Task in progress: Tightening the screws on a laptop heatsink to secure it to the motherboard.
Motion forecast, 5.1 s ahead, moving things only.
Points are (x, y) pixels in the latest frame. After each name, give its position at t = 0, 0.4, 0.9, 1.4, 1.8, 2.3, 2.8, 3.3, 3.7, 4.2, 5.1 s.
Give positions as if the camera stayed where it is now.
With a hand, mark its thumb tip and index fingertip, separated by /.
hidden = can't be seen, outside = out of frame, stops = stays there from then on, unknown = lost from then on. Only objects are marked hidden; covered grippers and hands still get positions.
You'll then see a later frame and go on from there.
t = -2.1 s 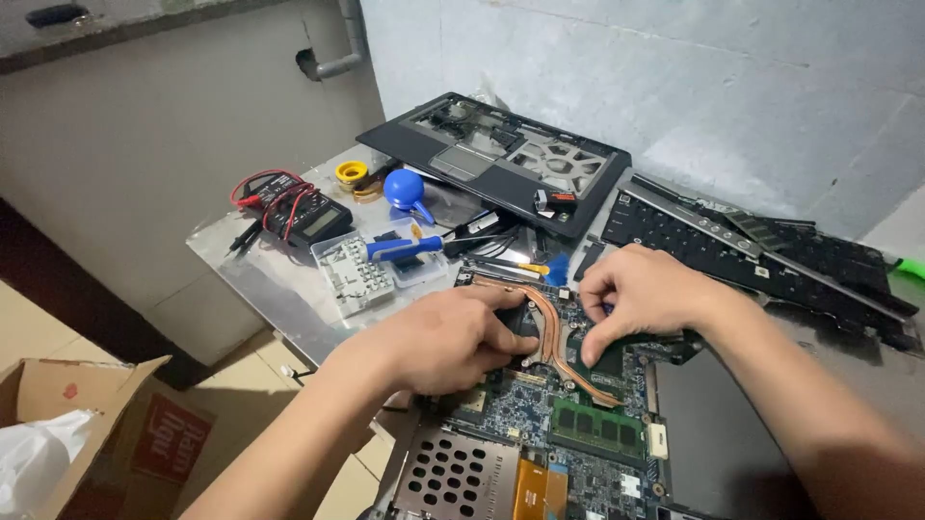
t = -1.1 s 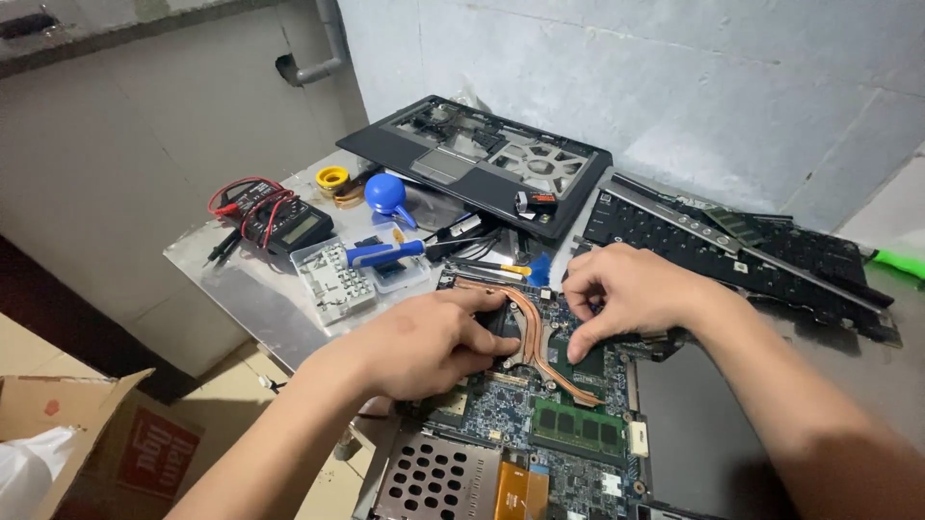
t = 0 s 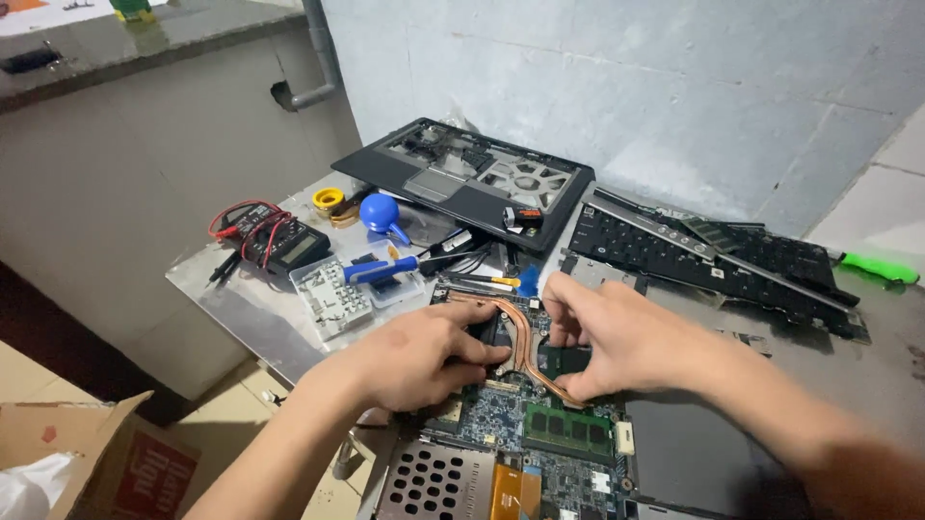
left hand: (485, 373)/(510, 361) (482, 373)/(507, 360) (484, 376)/(512, 361) (486, 388)/(511, 368) (485, 388)/(510, 370) (486, 389)/(511, 371) (486, 392)/(513, 373) (486, 391)/(512, 370) (482, 396)/(510, 366) (486, 395)/(510, 364) (489, 385)/(511, 367)
right hand: (563, 395)/(557, 336) (565, 394)/(553, 334) (574, 402)/(542, 335) (576, 400)/(547, 329) (576, 399)/(548, 330) (575, 401)/(550, 339) (574, 407)/(556, 356) (577, 400)/(561, 344) (564, 394)/(557, 343) (559, 391)/(561, 367) (563, 385)/(559, 348)

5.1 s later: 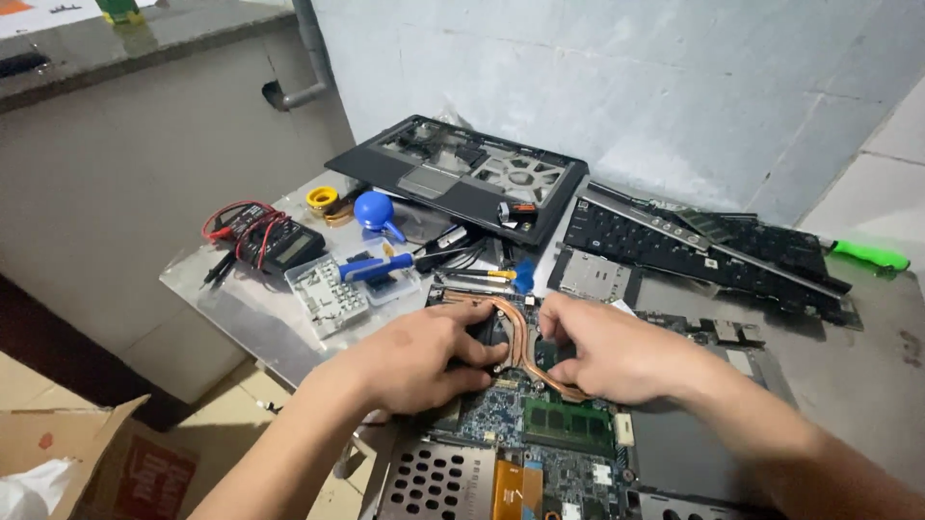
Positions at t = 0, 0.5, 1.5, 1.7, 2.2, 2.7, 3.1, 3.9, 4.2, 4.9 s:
copper-pipe laptop heatsink: (520, 337) (518, 335) (507, 309) (506, 310) (467, 298) (464, 299) (562, 394) (533, 376) (528, 356) (522, 337)
left hand: (485, 380)/(506, 361) (480, 385)/(506, 354) (570, 385)/(550, 366) (576, 368)/(570, 378) (576, 375)/(561, 362) (556, 369)/(566, 358) (573, 367)/(577, 361) (574, 343)/(543, 329) (557, 316)/(537, 322) (489, 355)/(479, 351)
right hand: (558, 377)/(554, 341) (588, 344)/(558, 341) (599, 367)/(624, 369) (577, 364)/(617, 369) (590, 371)/(584, 386) (596, 364)/(590, 381) (592, 362)/(604, 380) (600, 356)/(590, 352) (586, 377)/(578, 342) (560, 379)/(556, 363)

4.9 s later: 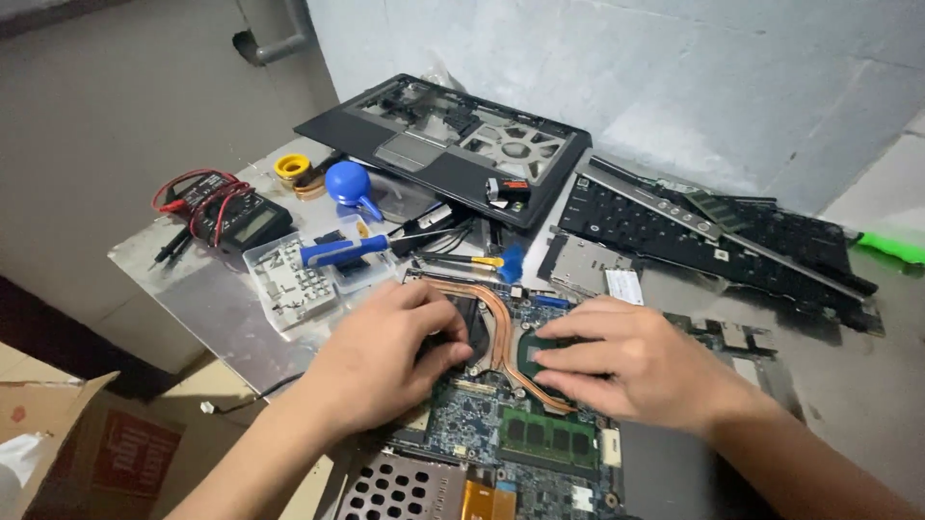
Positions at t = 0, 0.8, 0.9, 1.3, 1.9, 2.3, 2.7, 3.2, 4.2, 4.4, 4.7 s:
blue-handled screwdriver: (363, 247) (363, 247) (363, 247) (363, 247) (363, 247) (363, 247) (363, 247) (360, 222) (358, 199) (354, 198) (410, 289)
left hand: (465, 351)/(455, 345) (459, 344)/(457, 341) (458, 342)/(457, 342) (460, 341)/(458, 337) (457, 340)/(458, 340) (488, 387)/(486, 345) (441, 324)/(442, 331) (364, 237)/(362, 214) (371, 197)/(358, 92) (374, 216)/(386, 131) (426, 311)/(441, 269)
right hand: (541, 383)/(537, 364) (550, 383)/(533, 357) (548, 377)/(534, 348) (542, 376)/(531, 352) (550, 381)/(543, 343) (550, 387)/(551, 339) (544, 382)/(548, 331) (541, 378)/(548, 327) (537, 375)/(542, 333) (541, 378)/(547, 337) (543, 379)/(549, 339)

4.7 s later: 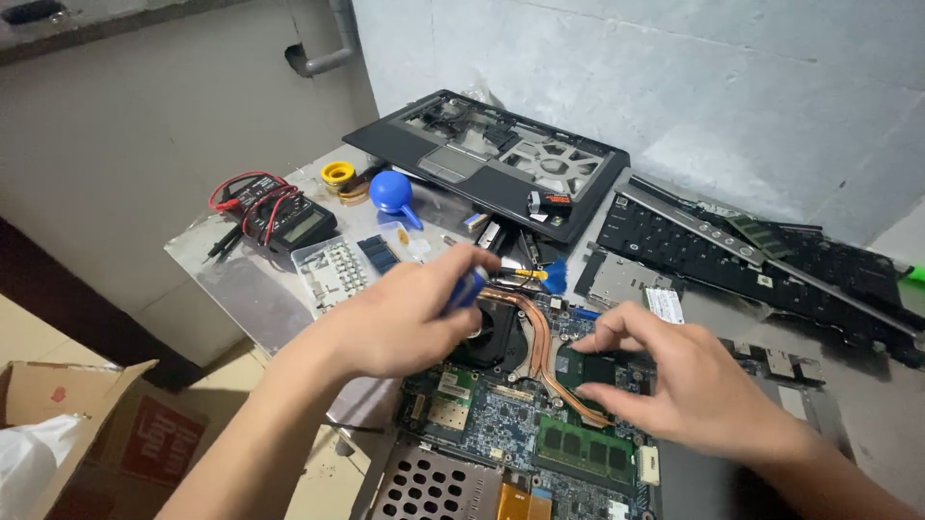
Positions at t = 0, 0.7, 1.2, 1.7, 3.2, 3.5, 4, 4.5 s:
blue-handled screwdriver: (460, 296) (501, 355) (479, 325) (472, 229) (566, 251) (547, 234) (544, 230) (537, 231)
left hand: (476, 318)/(490, 278) (510, 399)/(539, 338) (503, 350)/(521, 309) (559, 209)/(496, 147) (546, 292)/(614, 180) (579, 290)/(564, 187) stops
right hand: (586, 394)/(593, 354) (584, 395)/(562, 367) (592, 396)/(557, 370) (571, 413)/(562, 349) (561, 404)/(575, 369) (561, 403)/(576, 363) (560, 405)/(567, 347) (562, 402)/(571, 352)

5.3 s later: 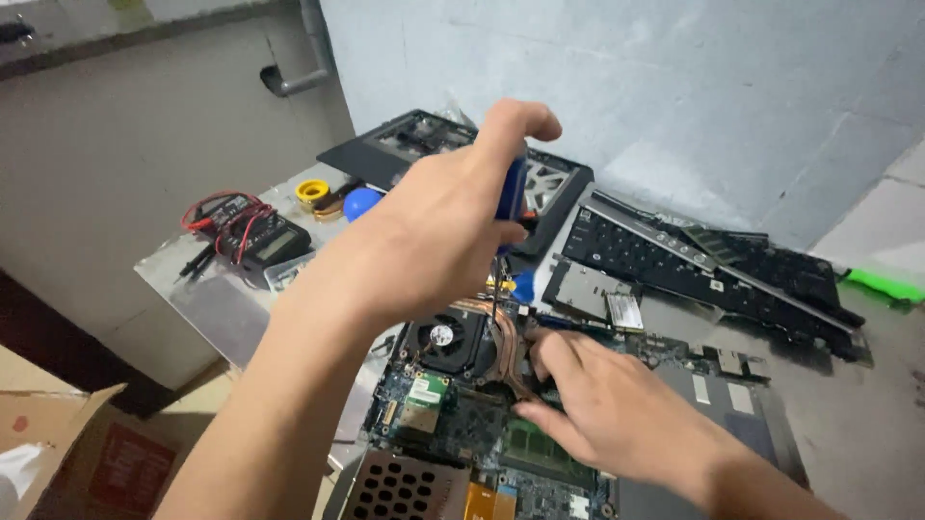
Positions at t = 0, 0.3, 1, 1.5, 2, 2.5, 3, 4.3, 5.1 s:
blue-handled screwdriver: (506, 214) (516, 218) (507, 210) (499, 245) (501, 207) (516, 201) (534, 204) (559, 220) (579, 272)
copper-pipe laptop heatsink: (506, 347) (509, 347) (509, 346) (509, 348) (507, 346) (508, 347) (509, 349) (508, 348) (515, 385)
left hand: (504, 231)/(548, 146) (514, 236)/(559, 147) (518, 223)/(519, 158) (515, 222)/(515, 158) (501, 220)/(527, 141) (531, 229)/(531, 145) (524, 232)/(554, 153) (593, 261)/(590, 156) (557, 309)/(623, 214)
right hand: (519, 411)/(547, 381) (522, 411)/(549, 380) (522, 424)/(556, 332) (524, 422)/(567, 336) (522, 420)/(568, 336) (524, 418)/(572, 335) (531, 418)/(567, 331) (535, 422)/(565, 330) (536, 419)/(548, 342)

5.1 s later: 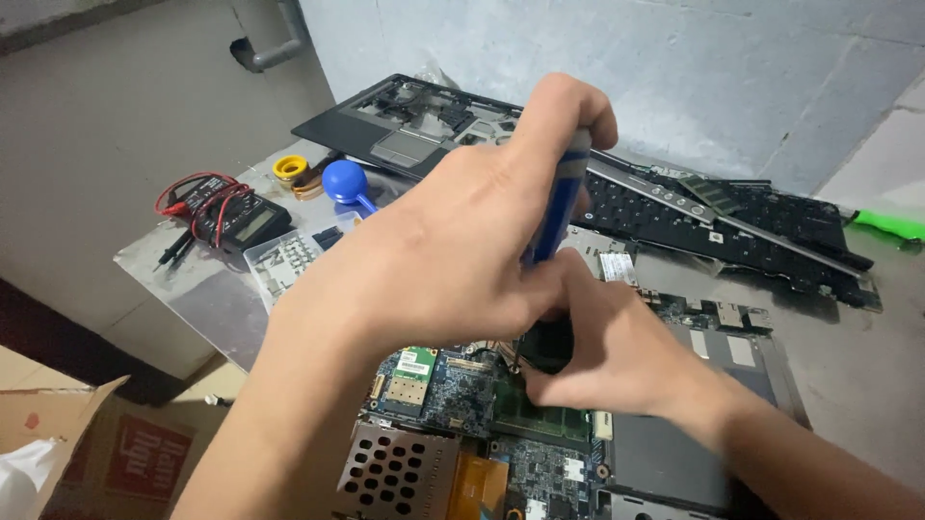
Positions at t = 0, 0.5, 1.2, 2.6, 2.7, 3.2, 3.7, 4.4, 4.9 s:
blue-handled screwdriver: (554, 224) (578, 238) (570, 223) (527, 187) (527, 187) (547, 174) (558, 167) (575, 156) (580, 159)
copper-pipe laptop heatsink: (503, 351) (510, 350) (510, 345) (497, 319) (497, 319) (499, 320) (504, 325) stops
left hand: (533, 266)/(598, 155) (576, 281)/(629, 172) (551, 254)/(622, 157) (499, 213)/(560, 118) (504, 209)/(562, 116) (519, 207)/(572, 112) (535, 178)/(562, 123) (518, 216)/(590, 113) (513, 195)/(582, 128)
right hand: (529, 385)/(539, 305) (538, 380)/(549, 347) (530, 373)/(548, 323) (533, 383)/(549, 305) (535, 384)/(549, 302) (523, 370)/(550, 291) (536, 238)/(546, 248) (531, 266)/(534, 238) (540, 265)/(533, 233)

